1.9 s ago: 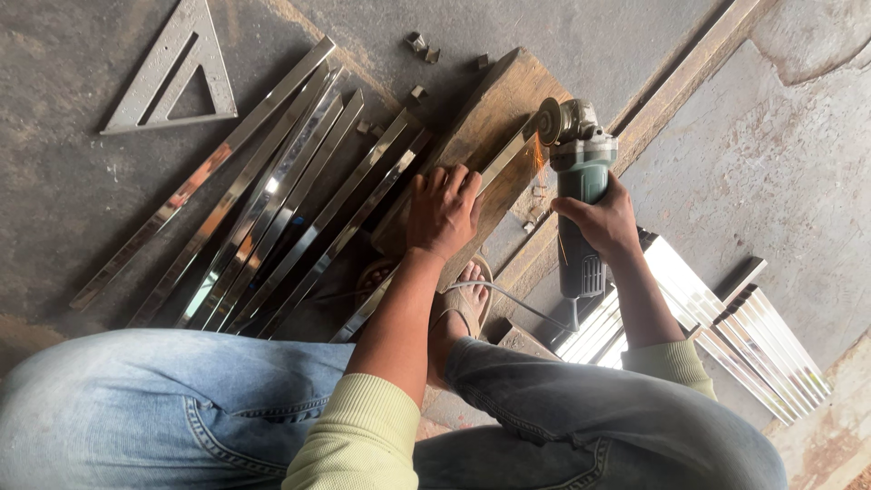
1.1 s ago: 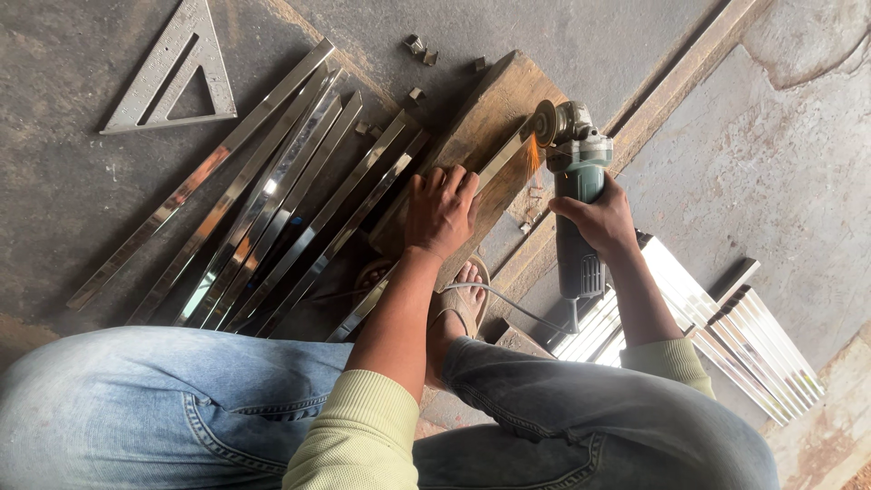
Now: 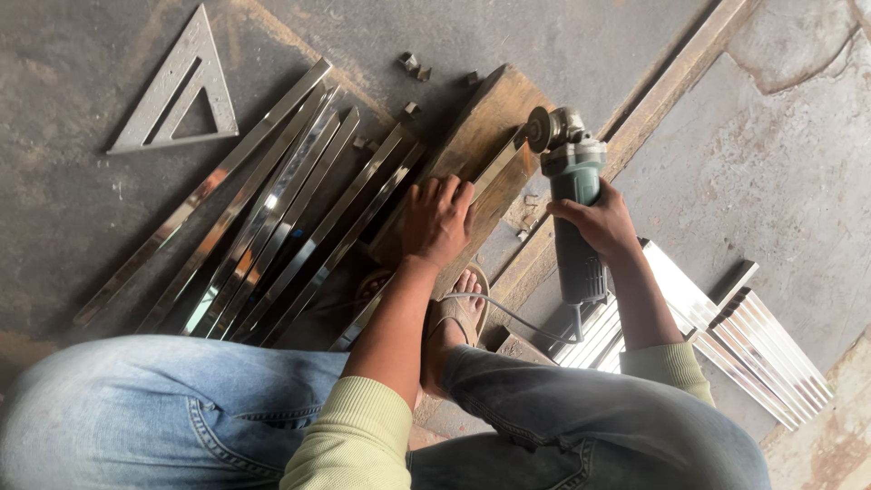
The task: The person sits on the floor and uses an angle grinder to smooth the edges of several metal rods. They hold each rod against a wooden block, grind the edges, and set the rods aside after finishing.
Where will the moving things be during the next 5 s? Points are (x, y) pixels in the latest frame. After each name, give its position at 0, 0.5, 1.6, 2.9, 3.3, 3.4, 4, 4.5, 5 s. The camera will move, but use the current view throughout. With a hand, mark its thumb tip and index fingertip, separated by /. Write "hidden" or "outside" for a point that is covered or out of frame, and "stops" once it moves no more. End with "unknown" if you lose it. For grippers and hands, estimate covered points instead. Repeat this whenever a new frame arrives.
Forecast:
green angle grinder: (576, 204) (578, 203) (604, 223) (592, 263) (587, 261) stops
shiny square metal rod: (429, 240) (432, 240) (419, 227) (329, 167) (322, 182) (320, 183) (312, 184) stops
left hand: (469, 205)/(463, 191) (469, 203)/(466, 191) (471, 198)/(460, 186) (421, 177)/(425, 165) (418, 207)/(402, 190) (420, 207)/(399, 190) stops
right hand: (552, 209)/(567, 191) (553, 208)/(570, 189) (586, 230)/(598, 212) (578, 272)/(588, 244) (567, 284)/(580, 243) stops

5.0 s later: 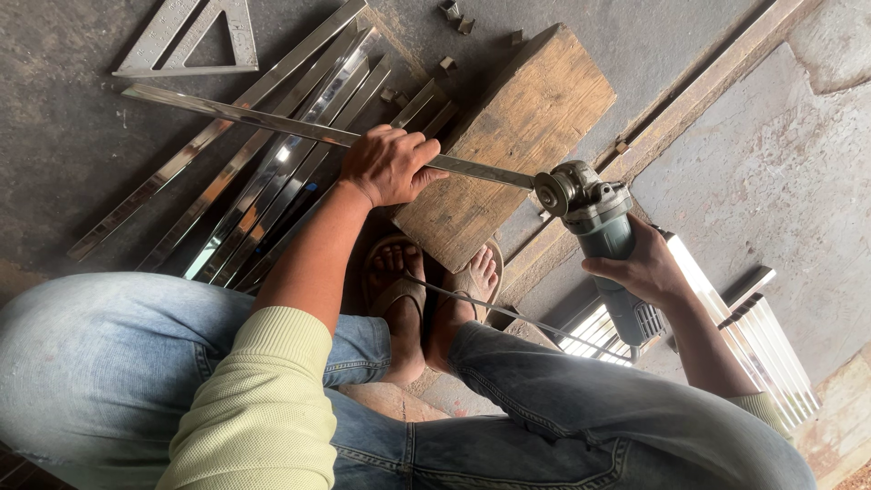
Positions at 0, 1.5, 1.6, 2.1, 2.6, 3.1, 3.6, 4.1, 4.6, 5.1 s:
green angle grinder: (607, 245) (621, 245) (621, 243) stops
shiny square metal rod: (331, 136) (329, 133) (328, 132) (334, 129) (342, 130) (360, 137) (375, 142) (364, 137) (337, 128) (335, 128)

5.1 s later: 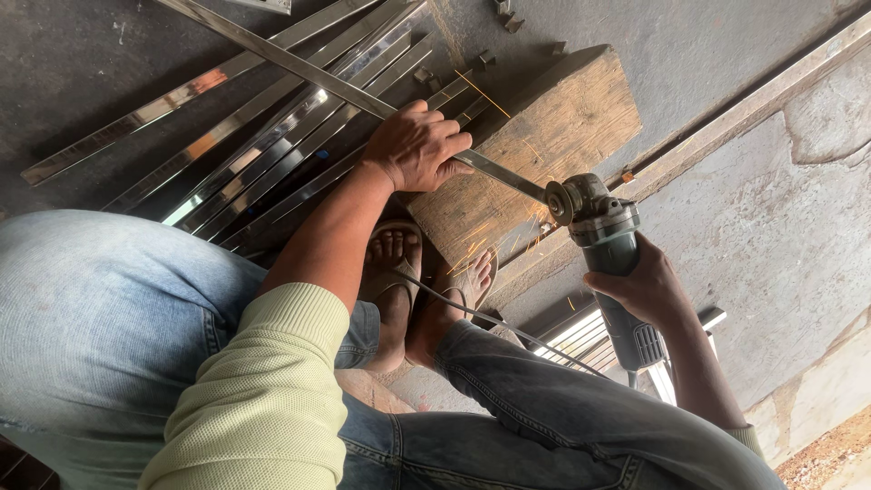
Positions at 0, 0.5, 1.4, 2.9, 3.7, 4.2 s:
green angle grinder: (612, 264) (611, 263) (609, 298) (584, 272) (592, 241) (593, 225)
shiny square metal rod: (357, 98) (351, 94) (368, 90) (438, 201) (445, 212) (449, 215)
left hand: (473, 171)/(453, 146) (474, 170)/(451, 146) (474, 141)/(460, 129) (475, 200)/(451, 190) (488, 203)/(484, 171) (487, 205)/(484, 176)
right hand: (589, 280)/(609, 247) (587, 278)/(606, 245) (583, 318)/(603, 296) (556, 292)/(586, 272) (571, 263)/(610, 237) (574, 255)/(626, 217)

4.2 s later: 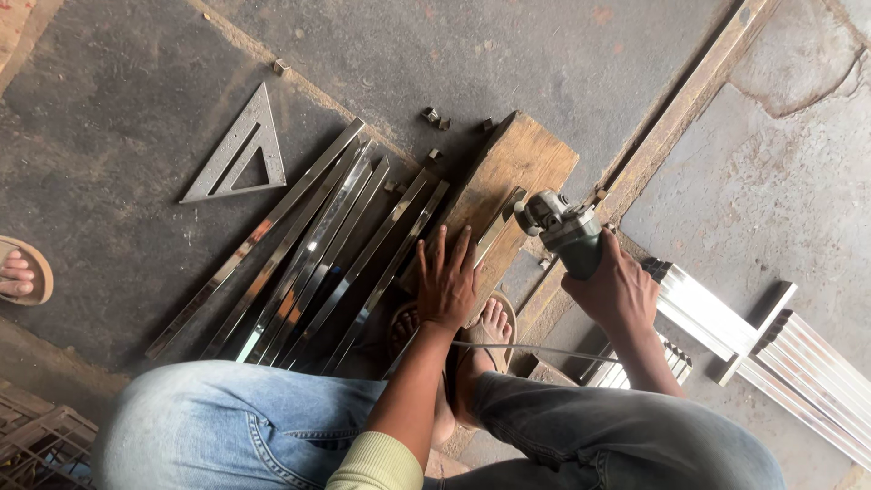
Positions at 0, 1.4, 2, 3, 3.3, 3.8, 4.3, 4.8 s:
right hand: (571, 281)/(606, 231) (567, 274)/(605, 229) (567, 273)/(603, 228) (563, 273)/(600, 228) stops

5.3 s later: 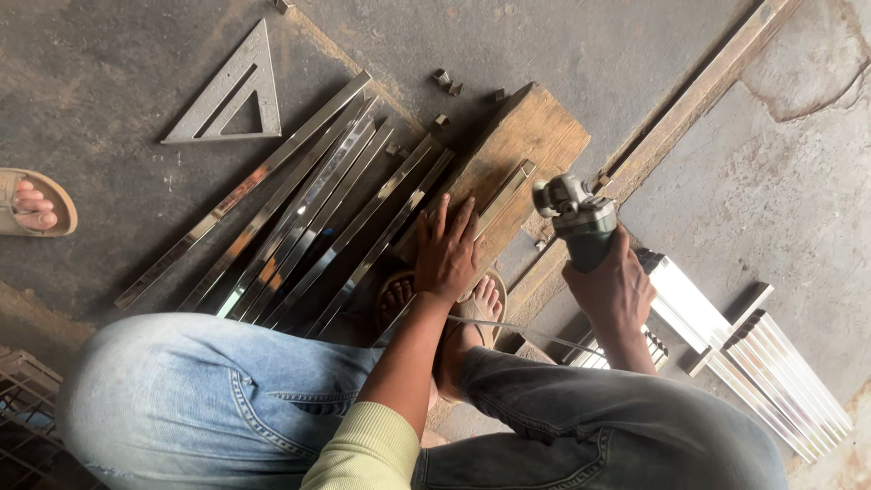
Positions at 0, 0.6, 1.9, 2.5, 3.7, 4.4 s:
green angle grinder: (589, 241) (584, 225) (583, 219) (583, 219) (591, 218) (590, 227)
right hand: (574, 267)/(619, 224) (575, 258)/(609, 208) (578, 250)/(607, 200) (576, 250)/(608, 197) (579, 249)/(614, 205) (582, 256)/(614, 212)

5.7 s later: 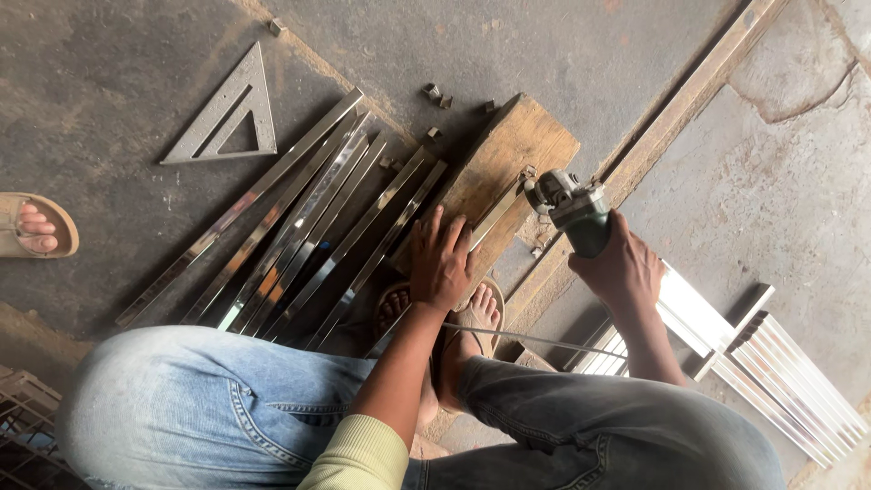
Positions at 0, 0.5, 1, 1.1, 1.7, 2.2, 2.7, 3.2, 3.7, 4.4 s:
green angle grinder: (587, 231) (596, 226) (632, 272) (639, 277) (619, 273) (605, 271) (593, 274) (591, 272) (595, 268) (607, 258)
left hand: (479, 247)/(466, 228) (480, 248)/(467, 229) (479, 233)/(468, 234) (478, 225)/(471, 230) (480, 240)/(466, 249) (484, 248)/(470, 251) stops
right hand: (577, 262)/(610, 217) (583, 252)/(607, 208) (607, 285)/(632, 253) (612, 290)/(637, 258) (601, 292)/(614, 254) (586, 290)/(599, 254) (571, 289)/(589, 257) (566, 284)/(586, 256) (572, 283)/(589, 253) (586, 272)/(596, 241)

